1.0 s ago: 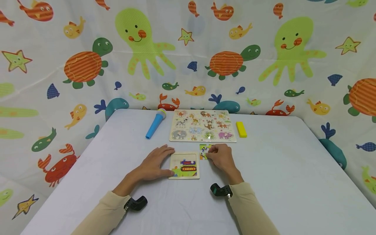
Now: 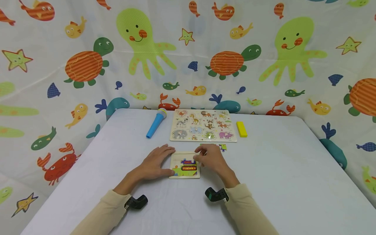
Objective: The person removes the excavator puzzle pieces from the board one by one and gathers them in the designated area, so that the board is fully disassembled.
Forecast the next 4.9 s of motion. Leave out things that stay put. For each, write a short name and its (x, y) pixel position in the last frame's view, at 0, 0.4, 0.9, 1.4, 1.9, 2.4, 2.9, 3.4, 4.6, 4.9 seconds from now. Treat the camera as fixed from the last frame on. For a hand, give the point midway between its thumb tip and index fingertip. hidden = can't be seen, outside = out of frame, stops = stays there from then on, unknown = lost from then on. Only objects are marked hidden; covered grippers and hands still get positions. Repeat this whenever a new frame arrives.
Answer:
purple and red center jigsaw piece: (186, 164) (186, 164) (185, 164) (185, 164) (184, 163) (185, 159) (199, 149) (211, 147) (213, 153) (213, 153)
right hand: (191, 156) (183, 163) (181, 166) (181, 166) (181, 164) (182, 158) (197, 148) (209, 146) (212, 154) (212, 155)

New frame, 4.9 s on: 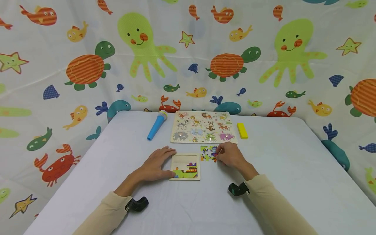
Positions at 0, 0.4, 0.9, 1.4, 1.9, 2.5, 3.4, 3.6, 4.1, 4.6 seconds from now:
purple and red middle-right jigsaw piece: (193, 166) (193, 166) (193, 166) (193, 166) (193, 166) (191, 167) (191, 165) (192, 165) (192, 161) (206, 155)
right hand: (213, 156) (212, 156) (212, 156) (205, 154) (194, 161) (189, 169) (189, 168) (189, 168) (190, 162) (202, 155)

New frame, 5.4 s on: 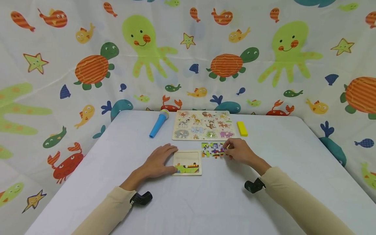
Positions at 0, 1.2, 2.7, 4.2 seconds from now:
right hand: (221, 150) (224, 153) (225, 149) (183, 162)

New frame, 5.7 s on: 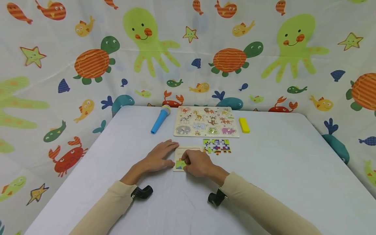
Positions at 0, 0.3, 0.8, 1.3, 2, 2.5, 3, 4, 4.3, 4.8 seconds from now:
green and blue corner jigsaw piece: (179, 164) (180, 165) (179, 165) (183, 161) (204, 156) (209, 159) stops
right hand: (179, 165) (180, 165) (178, 165) (182, 159) (203, 154) (207, 157) (206, 158) (206, 158) (200, 154) (188, 159)

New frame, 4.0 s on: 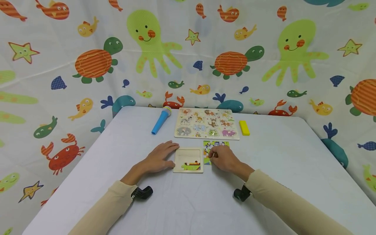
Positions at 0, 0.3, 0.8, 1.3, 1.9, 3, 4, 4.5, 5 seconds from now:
green bottom-edge jigsaw piece: (189, 167) (189, 167) (189, 167) (188, 167) (188, 167) (188, 166) (212, 160) (218, 161) (218, 161)
right hand: (206, 159) (201, 155) (188, 160) (187, 169) (188, 169) (188, 164) (212, 158) (218, 160) (218, 160)

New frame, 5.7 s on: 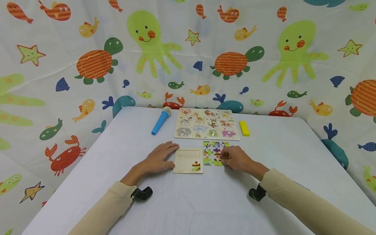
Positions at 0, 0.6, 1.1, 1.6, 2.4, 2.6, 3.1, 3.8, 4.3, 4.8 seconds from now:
green and red corner jigsaw piece: (196, 167) (196, 167) (196, 167) (196, 167) (196, 167) (196, 166) (195, 165) (219, 154) (227, 160) (227, 161)
right hand: (218, 162) (215, 159) (198, 161) (193, 167) (192, 167) (192, 167) (193, 162) (214, 153) (224, 157) (225, 159)

